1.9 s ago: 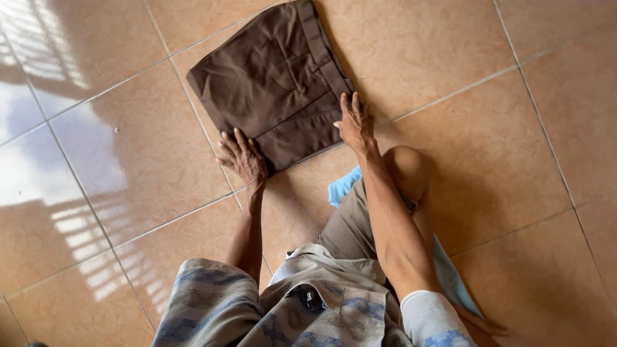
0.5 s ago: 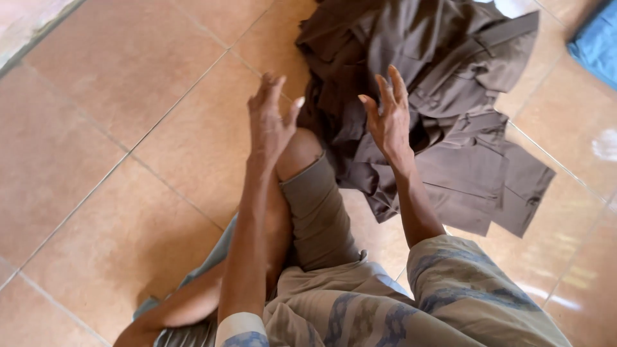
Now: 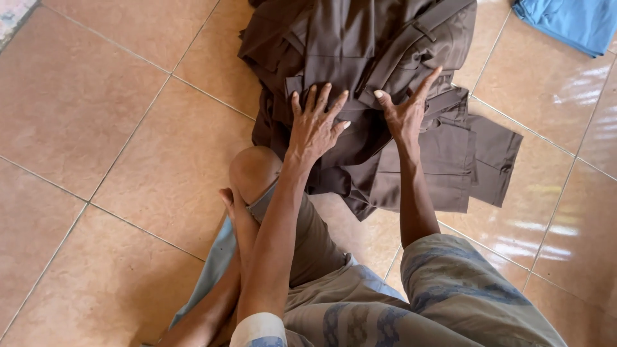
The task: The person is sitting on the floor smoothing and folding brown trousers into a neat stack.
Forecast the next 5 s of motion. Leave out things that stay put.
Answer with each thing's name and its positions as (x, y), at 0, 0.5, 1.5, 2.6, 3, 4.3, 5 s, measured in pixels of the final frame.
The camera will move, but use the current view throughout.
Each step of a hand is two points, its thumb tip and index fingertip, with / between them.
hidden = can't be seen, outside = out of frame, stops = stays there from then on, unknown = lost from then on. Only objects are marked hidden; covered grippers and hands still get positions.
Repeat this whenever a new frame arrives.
brown trousers: (410, 48) (383, 53) (212, 67) (86, 271) (77, 263) (80, 287) (73, 288)
left hand: (348, 121)/(346, 92) (338, 109)/(325, 97) (190, 124)/(165, 100) (147, 231)/(81, 207) (183, 263)/(143, 263) (227, 258)/(217, 241) (165, 282)/(130, 278)
right hand: (372, 86)/(443, 62) (352, 110)/(375, 111) (318, 98)/(327, 50) (164, 289)/(176, 275) (158, 208)/(166, 187) (145, 200)/(178, 183) (138, 231)/(132, 205)

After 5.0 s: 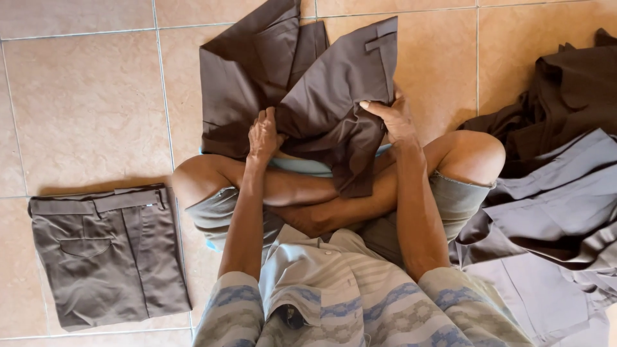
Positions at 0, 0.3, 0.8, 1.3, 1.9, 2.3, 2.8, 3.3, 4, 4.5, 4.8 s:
brown trousers: (304, 96) (292, 93) (291, 66) (298, 74) (294, 75) (292, 74) (295, 76) (292, 66) (298, 67) (265, 76) (248, 86)
left hand: (284, 140)/(273, 111) (273, 125)/(268, 109) (250, 115)/(237, 102) (304, 114)/(297, 87) (359, 114)/(354, 85) (340, 100)/(338, 94) (242, 81)/(241, 85) (311, 71)/(306, 53) (356, 85)/(355, 65) (193, 81)/(192, 79) (165, 106)/(168, 104)
right hand: (354, 103)/(368, 78) (351, 102)/(357, 80) (412, 97)/(402, 71) (382, 108)/(389, 105) (362, 81)/(370, 95) (354, 89)/(357, 83) (370, 134)/(381, 114) (371, 73)/(386, 83) (364, 87)/(370, 69) (328, 123)/(326, 110) (304, 119)/(296, 110)

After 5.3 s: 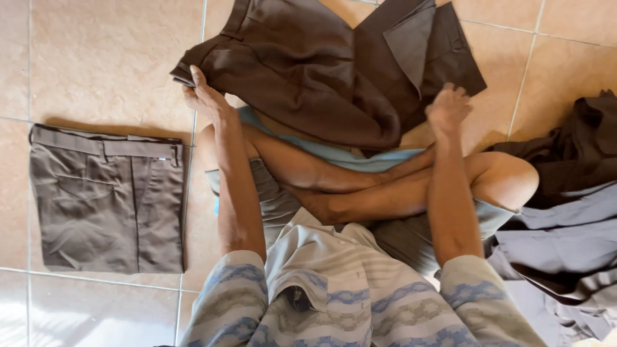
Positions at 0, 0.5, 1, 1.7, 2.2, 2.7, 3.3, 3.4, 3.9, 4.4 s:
brown trousers: (328, 72) (346, 78) (349, 79) (356, 67) (366, 62) (362, 52) (323, 39) (331, 11) (342, 51) (315, 55)
left hand: (193, 69)/(196, 71) (187, 78)/(191, 82) (183, 80)/(183, 87) (184, 82)/(187, 91) (289, 70)/(261, 50) (322, 85)/(336, 60) (209, 7)/outside outside (235, 96)/(240, 84) (281, 95)/(272, 66)
right hand: (434, 101)/(444, 90) (428, 91)/(440, 85) (376, 128)/(375, 123) (415, 90)/(416, 91) (423, 81)/(420, 80) (404, 97)/(407, 75) (446, 56)/(445, 50) (491, 28)/(493, 20) (420, 113)/(421, 111) (419, 101)/(420, 98)

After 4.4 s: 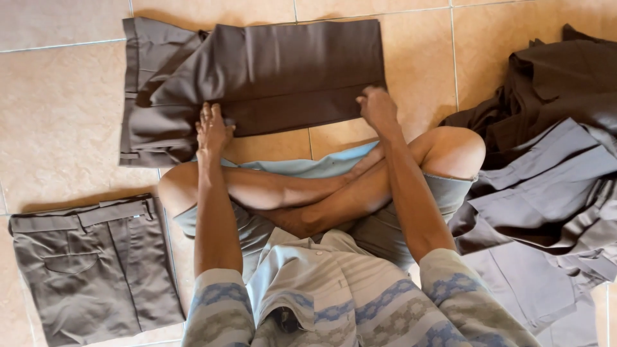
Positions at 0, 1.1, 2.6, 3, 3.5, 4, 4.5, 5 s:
brown trousers: (253, 85) (253, 85) (251, 85) (242, 86) (267, 91) (259, 89) (218, 98) (241, 96)
left hand: (234, 129)/(217, 105) (257, 137)/(257, 131) (267, 136)/(266, 124) (269, 136)/(266, 125) (313, 133)/(309, 125) (310, 140)/(313, 127) (313, 145)/(315, 136) (324, 140)/(318, 141)
right hand: (361, 100)/(362, 96) (381, 84)/(387, 88) (378, 81)/(382, 83) (353, 77)/(364, 84) (394, 74)/(420, 69) (387, 70)/(388, 63) (309, 84)/(307, 79) (370, 73)/(375, 75)

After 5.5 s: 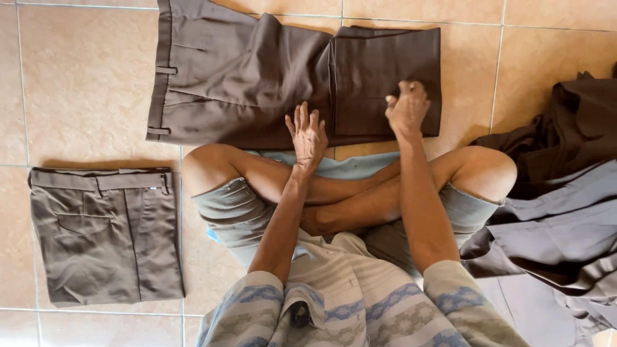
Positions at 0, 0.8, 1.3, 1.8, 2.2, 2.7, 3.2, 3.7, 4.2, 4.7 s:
brown trousers: (294, 82) (292, 78) (285, 75) (275, 78) (275, 80) (273, 81) (283, 79) (248, 79) (249, 78) (305, 78)
left hand: (322, 122)/(316, 111) (308, 87)/(294, 78) (300, 99)/(293, 99) (293, 103)/(291, 100) (292, 104)/(289, 103) (291, 104)/(284, 101) (308, 123)/(309, 104) (309, 117)/(306, 106) (306, 118)/(307, 110) (358, 133)/(359, 134)
right hand: (392, 98)/(404, 87) (364, 112)/(389, 89) (410, 89)/(425, 89) (412, 90)/(422, 92) (406, 97)/(419, 100) (399, 103)/(416, 103) (418, 92)/(428, 90) (329, 50)/(339, 46) (335, 93)/(339, 101) (389, 98)/(394, 103)

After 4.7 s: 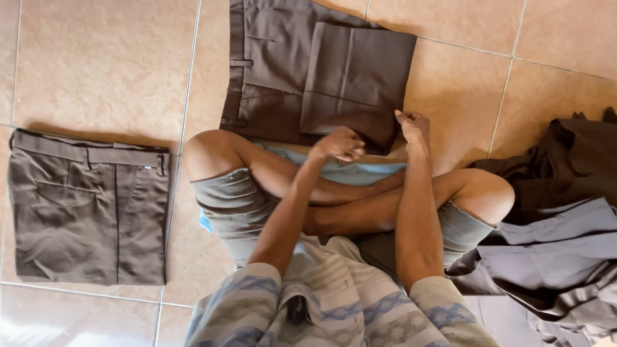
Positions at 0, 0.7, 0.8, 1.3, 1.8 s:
brown trousers: (318, 77) (319, 74) (313, 74) (305, 75) (327, 80)
left hand: (363, 139)/(363, 140) (316, 80)/(308, 79) (298, 73)/(292, 71) (241, 89)/(234, 91) (263, 93)/(257, 94)
right hand: (396, 109)/(400, 115) (401, 101)/(399, 112) (403, 99)/(397, 113) (360, 112)/(364, 113) (379, 110)/(397, 110)

